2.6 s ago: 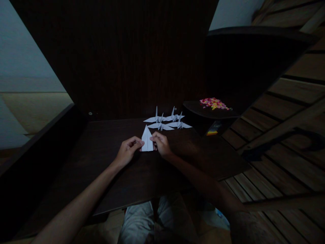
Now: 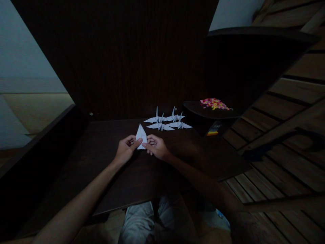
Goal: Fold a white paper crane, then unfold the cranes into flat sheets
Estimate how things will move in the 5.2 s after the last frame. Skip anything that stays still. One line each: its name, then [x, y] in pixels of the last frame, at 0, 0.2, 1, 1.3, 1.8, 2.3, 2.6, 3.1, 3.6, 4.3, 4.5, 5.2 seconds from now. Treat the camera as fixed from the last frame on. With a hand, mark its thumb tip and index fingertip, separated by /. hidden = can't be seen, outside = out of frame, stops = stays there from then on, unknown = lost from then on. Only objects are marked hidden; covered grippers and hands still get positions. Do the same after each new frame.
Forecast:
white paper crane: [141, 138] [144, 134] [144, 133] [145, 132] [143, 132] [143, 132] [142, 131] [142, 131] [144, 131] [144, 133] [144, 135] [144, 141]
left hand: [144, 140]/[141, 141] [144, 141]/[140, 134] [144, 143]/[137, 139] [145, 143]/[140, 134] [144, 142]/[141, 130] [142, 140]/[139, 129] [142, 140]/[138, 127] [141, 140]/[140, 138] [145, 144]/[145, 138] [143, 141]/[142, 138] [143, 142]/[139, 133] [142, 144]/[144, 143]
right hand: [142, 146]/[145, 142] [145, 141]/[147, 133] [147, 140]/[148, 127] [147, 140]/[149, 129] [146, 142]/[146, 128] [144, 143]/[146, 127] [145, 142]/[145, 131] [145, 141]/[146, 138] [146, 142]/[148, 141] [146, 141]/[148, 137] [146, 141]/[149, 136] [146, 143]/[143, 142]

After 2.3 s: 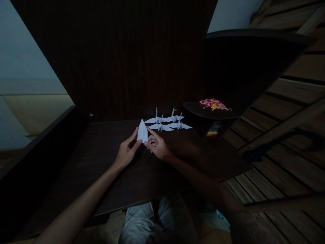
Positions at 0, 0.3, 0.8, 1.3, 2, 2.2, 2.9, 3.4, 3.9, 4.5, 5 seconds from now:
white paper crane: [143, 133] [142, 132] [142, 132] [144, 132] [144, 134] [144, 136] [144, 142] [144, 145] [143, 147] [142, 141] [143, 142]
left hand: [142, 141]/[139, 129] [142, 141]/[138, 128] [141, 141]/[140, 139] [145, 145]/[145, 139] [143, 142]/[142, 138] [143, 143]/[139, 134] [142, 145]/[144, 143] [142, 147]/[145, 146] [142, 148]/[146, 149] [142, 143]/[137, 132] [142, 142]/[140, 132]
right hand: [144, 144]/[145, 127] [145, 143]/[145, 132] [145, 141]/[146, 138] [146, 142]/[147, 141] [146, 141]/[148, 138] [146, 141]/[149, 136] [145, 144]/[143, 143] [143, 147]/[142, 145] [142, 150]/[141, 152] [144, 143]/[145, 132] [145, 143]/[143, 134]

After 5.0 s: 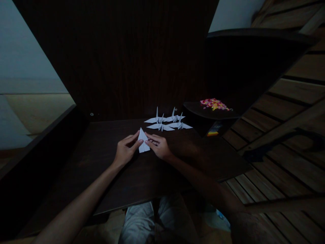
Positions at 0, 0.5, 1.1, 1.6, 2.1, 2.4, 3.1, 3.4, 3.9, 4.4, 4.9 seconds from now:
white paper crane: [143, 141] [145, 138] [144, 134] [144, 137] [144, 139] [144, 139] [144, 141] [143, 138] [140, 134] [142, 135] [144, 138]
left hand: [143, 141]/[141, 132] [146, 146]/[142, 129] [144, 143]/[141, 131] [143, 141]/[142, 140] [144, 143]/[139, 138] [144, 143]/[136, 140] [145, 143]/[134, 141] [143, 141]/[139, 141] [144, 141]/[142, 136] [143, 139]/[141, 137] [144, 140]/[142, 132]
right hand: [146, 142]/[143, 133] [147, 140]/[146, 131] [147, 140]/[146, 129] [151, 137]/[146, 139] [147, 140]/[148, 136] [145, 144]/[150, 137] [146, 143]/[150, 139] [146, 143]/[148, 133] [146, 143]/[142, 139] [143, 144]/[148, 133] [147, 140]/[148, 132]

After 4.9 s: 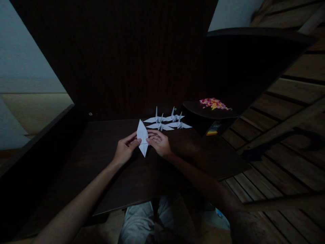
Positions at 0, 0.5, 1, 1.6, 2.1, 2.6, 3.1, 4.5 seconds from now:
white paper crane: [143, 138] [142, 138] [142, 139] [143, 138] [143, 138] [147, 136] [144, 142] [144, 151]
left hand: [143, 140]/[141, 132] [142, 141]/[142, 137] [141, 141]/[142, 137] [144, 141]/[141, 136] [143, 141]/[142, 140] [144, 143]/[147, 139] [146, 143]/[145, 144] [149, 150]/[151, 145]
right hand: [146, 140]/[147, 132] [147, 140]/[147, 137] [147, 140]/[145, 139] [145, 140]/[149, 133] [146, 139]/[149, 138] [146, 140]/[144, 142] [145, 141]/[146, 132] [152, 141]/[152, 138]

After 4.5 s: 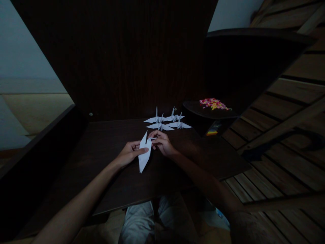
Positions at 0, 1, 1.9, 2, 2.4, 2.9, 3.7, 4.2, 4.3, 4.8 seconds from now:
white paper crane: [145, 151] [140, 142] [142, 140] [142, 140] [141, 139] [145, 145] stops
left hand: [150, 150]/[151, 145] [144, 140]/[142, 141] [141, 139]/[133, 126] [142, 139]/[133, 128] [142, 139]/[140, 136] [144, 146]/[144, 143] [147, 144]/[145, 146] stops
right hand: [152, 141]/[152, 138] [145, 142]/[146, 135] [145, 140]/[146, 137] [146, 140]/[146, 137] [146, 141]/[146, 139] [144, 140]/[147, 142] [146, 141]/[149, 140] [144, 143]/[147, 142] [144, 143]/[146, 142] [147, 138]/[149, 140]

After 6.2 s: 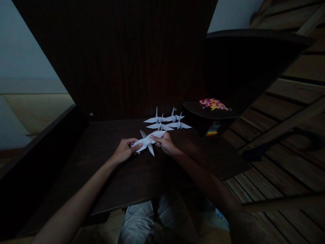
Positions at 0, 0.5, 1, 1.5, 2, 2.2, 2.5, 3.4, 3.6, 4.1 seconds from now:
white paper crane: [147, 142] [147, 141] [147, 141] [146, 141] [145, 138] [144, 138] [147, 140] [171, 132] stops
left hand: [145, 145]/[143, 146] [145, 144]/[143, 147] [145, 145]/[142, 147] [144, 145]/[142, 146] [143, 142]/[143, 142] [144, 142]/[143, 142] [146, 144]/[146, 146] [141, 138]/[141, 144] stops
right hand: [151, 136]/[152, 137] [150, 136]/[152, 136] [151, 136]/[153, 136] [152, 133]/[151, 135] [165, 126]/[164, 129] [146, 149]/[151, 142] [151, 147]/[150, 150] [176, 131]/[176, 133] [175, 131]/[175, 132] [174, 130]/[178, 128]

